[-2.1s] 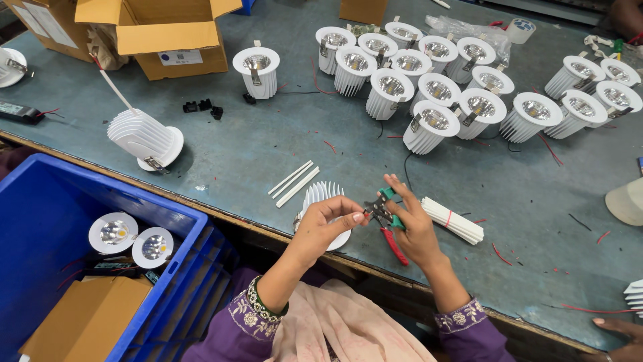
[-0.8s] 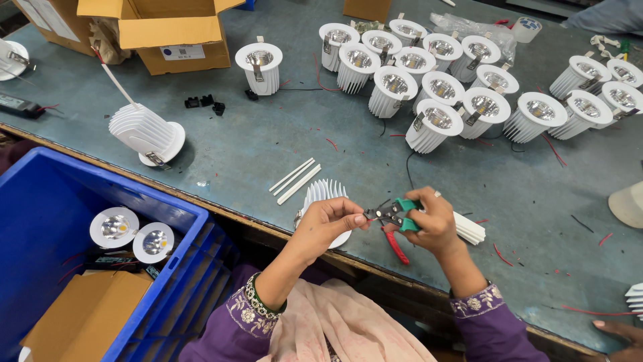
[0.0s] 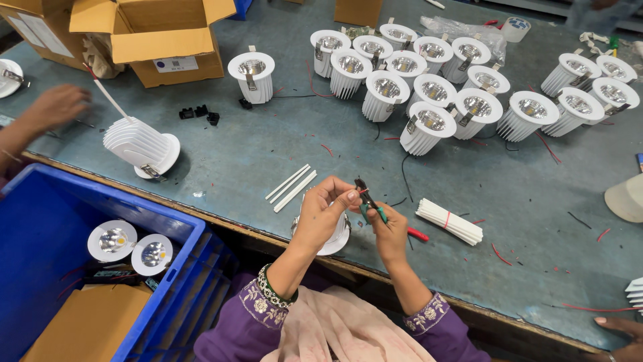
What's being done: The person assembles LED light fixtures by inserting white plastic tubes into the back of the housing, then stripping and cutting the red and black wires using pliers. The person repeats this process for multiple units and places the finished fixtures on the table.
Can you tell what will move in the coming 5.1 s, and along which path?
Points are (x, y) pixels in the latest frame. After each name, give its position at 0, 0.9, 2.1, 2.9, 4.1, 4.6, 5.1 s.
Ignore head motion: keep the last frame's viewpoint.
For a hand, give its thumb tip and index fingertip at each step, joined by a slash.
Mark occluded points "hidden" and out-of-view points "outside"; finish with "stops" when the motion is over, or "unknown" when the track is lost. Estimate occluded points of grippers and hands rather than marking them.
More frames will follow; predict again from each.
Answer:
white finned LED fixture: (327, 226) (324, 216) (209, 143) (207, 148) stops
white finned LED fixture: (253, 77) (253, 77) (253, 77) (247, 64) (332, 206) (328, 208) (324, 222)
green-handled wire stripper: (369, 202) (503, 257) (481, 262) (478, 260) (473, 263) (474, 273) (474, 273)
left hand: (356, 193)/(357, 195) (342, 241)/(308, 184) (228, 140)/(172, 128) (254, 67)/(252, 58) (326, 195)/(314, 174) (341, 180)/(335, 172) (330, 196)/(330, 190)
right hand: (377, 200)/(367, 209) (490, 256)/(492, 267) (472, 268)/(486, 272) (466, 263)/(485, 261) (471, 268)/(481, 264) (335, 248)/(362, 201) (332, 228)/(348, 197)

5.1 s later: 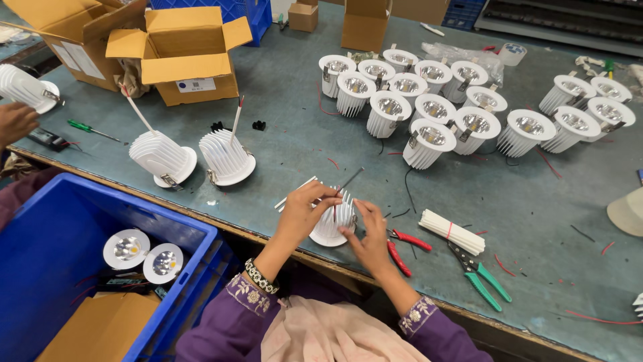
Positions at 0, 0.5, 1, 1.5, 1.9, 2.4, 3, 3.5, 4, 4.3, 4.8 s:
white finned LED fixture: (333, 218) (329, 219) (328, 218) (327, 217) (325, 215) (322, 211) (322, 213) (322, 217) (318, 227) (319, 224) (329, 212)
white plastic tube: (290, 195) (290, 195) (290, 195) (286, 179) (281, 162) (272, 133) (283, 142) (302, 153) (330, 154) (343, 163) (346, 189)
left hand: (338, 199)/(338, 193) (335, 186)/(338, 181) (338, 179)/(339, 172) (334, 171)/(338, 162) (288, 203)/(283, 201) (289, 156)/(289, 152) (301, 164)/(298, 160) (317, 179)/(313, 173) (329, 192)/(322, 180) (334, 195)/(329, 181) (335, 205)/(333, 197)
right hand: (339, 231)/(355, 201) (339, 200)/(339, 193) (341, 188)/(343, 185) (345, 184)/(342, 181) (348, 187)/(344, 192) (342, 200)/(341, 204) (340, 203)/(339, 205) (337, 201)/(336, 203) (340, 202)/(340, 195) (337, 209)/(339, 200) (350, 205)/(351, 189)

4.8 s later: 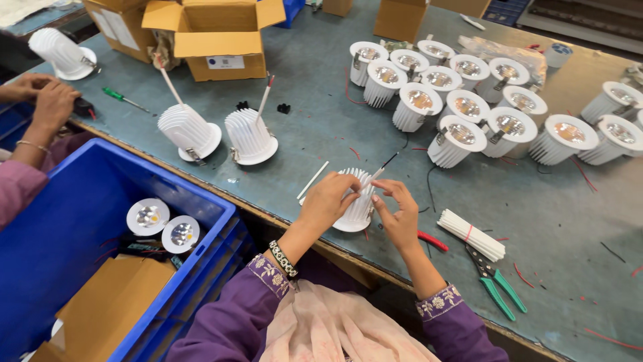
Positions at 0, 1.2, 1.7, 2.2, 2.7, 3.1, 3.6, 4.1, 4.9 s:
white finned LED fixture: (352, 201) (353, 203) (364, 203) (361, 193) (355, 193) (356, 194) (357, 193) (359, 192) (363, 192)
red-handled cutting pliers: (431, 241) (431, 241) (431, 241) (418, 236) (417, 238) (418, 242) (420, 243) (427, 218) (427, 216)
white plastic tube: (370, 180) (371, 175) (375, 193) (379, 212) (375, 212) (375, 214) (375, 217) (376, 212) (372, 212)
left hand: (358, 195)/(356, 187) (354, 193)/(355, 183) (380, 177)/(386, 167) (395, 218)/(399, 214) (399, 221)/(399, 214) (398, 224)/(398, 218) (398, 226)/(397, 222) (395, 221)/(395, 214) (383, 214)/(381, 207)
right hand: (373, 196)/(375, 181) (362, 181)/(373, 182) (384, 215)/(398, 198) (420, 252)/(436, 227) (401, 259)/(419, 226) (402, 262)/(421, 228) (409, 261)/(423, 234) (412, 236)/(437, 214) (485, 289)/(500, 280)

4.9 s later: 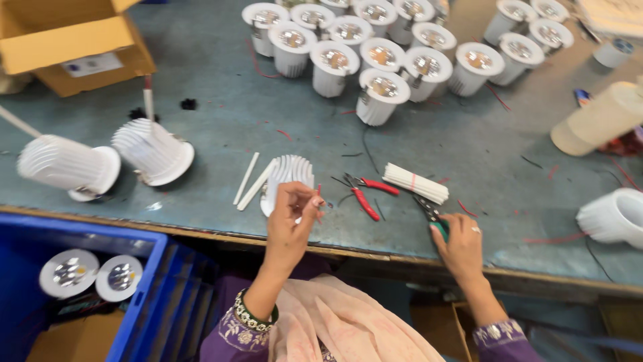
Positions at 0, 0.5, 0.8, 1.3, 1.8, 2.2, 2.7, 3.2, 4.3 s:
white finned LED fixture: (287, 185) (280, 188) (280, 187) (281, 187) (280, 188) (277, 193) (282, 189) stops
green-handled wire stripper: (437, 222) (377, 218) (355, 201) (357, 202) (362, 211) (344, 211) (366, 194) (347, 203) (357, 208)
left hand: (315, 201)/(311, 194) (326, 208)/(328, 200) (325, 207)/(328, 198) (326, 207)/(329, 200) (326, 207)/(326, 200) (319, 196)/(321, 191) (313, 201)/(321, 197) stops
right hand: (434, 230)/(444, 218) (376, 231)/(371, 241) (361, 206)/(351, 194) (368, 209)/(356, 186) (348, 228)/(366, 211) (347, 221)/(339, 222) (367, 202)/(358, 209) (355, 214)/(338, 197) (348, 220)/(361, 208)

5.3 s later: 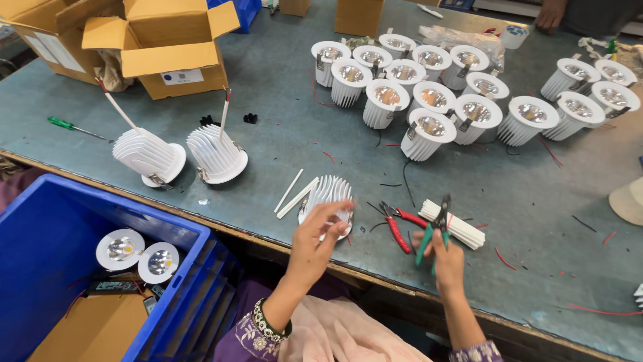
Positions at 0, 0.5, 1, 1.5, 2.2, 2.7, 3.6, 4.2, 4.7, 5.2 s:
white finned LED fixture: (328, 204) (328, 216) (267, 188) (233, 164) (231, 153) stops
white finned LED fixture: (384, 104) (384, 104) (384, 104) (384, 104) (384, 104) (386, 100) (316, 223) (315, 225) (317, 230) (305, 234)
green-handled wire stripper: (436, 229) (429, 253) (429, 254) (430, 250) (427, 248) (425, 250) (425, 242) (503, 251) (509, 270) (509, 270)
white plastic tube: (340, 206) (340, 211) (282, 186) (241, 139) (231, 123) stops
left hand: (344, 224)/(348, 206) (350, 232)/(313, 187) (290, 189)/(251, 171) (257, 161)/(213, 146) (307, 167)/(296, 149) (379, 110)/(385, 94) (292, 211)/(295, 221) (320, 230)/(307, 198) (321, 227)/(317, 216) (287, 224)/(286, 220)
right hand: (438, 231)/(429, 252) (428, 256)/(420, 272) (426, 256)/(420, 276) (427, 253)/(422, 270) (421, 250)/(412, 256) (418, 255)/(410, 258) (420, 246)/(411, 252) (489, 261)/(508, 262) (435, 247)/(449, 226) (443, 231)/(458, 212)

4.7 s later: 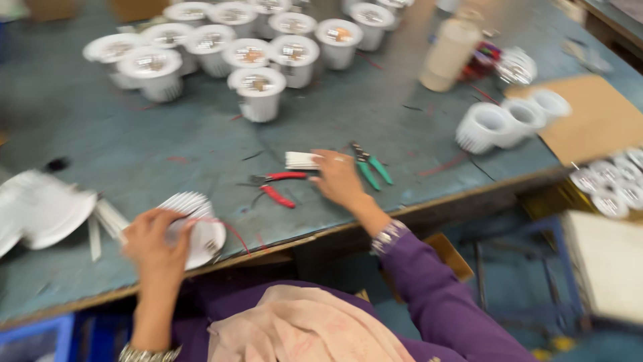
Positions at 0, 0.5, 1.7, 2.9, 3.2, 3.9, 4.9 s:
white finned LED fixture: (191, 229) (186, 240) (180, 238) (180, 238) (180, 238) (182, 241) (147, 240)
banded bundle of white tubes: (313, 161) (316, 150) (234, 254) (228, 195) stops
white plastic tube: hidden hidden hidden (258, 246) (286, 216) (309, 208) (285, 168)
left hand: (191, 224)/(180, 216) (160, 241)/(157, 237) (228, 240)/(225, 241) (208, 273)/(213, 268) (208, 265)/(184, 250) (199, 248)/(196, 231) (184, 221)/(177, 214)
right hand: (313, 181)/(315, 158) (312, 165)/(315, 142) (262, 257)/(251, 234) (256, 258)/(247, 235) (270, 228)/(264, 229) (294, 216)/(286, 216) (255, 176)/(252, 172)

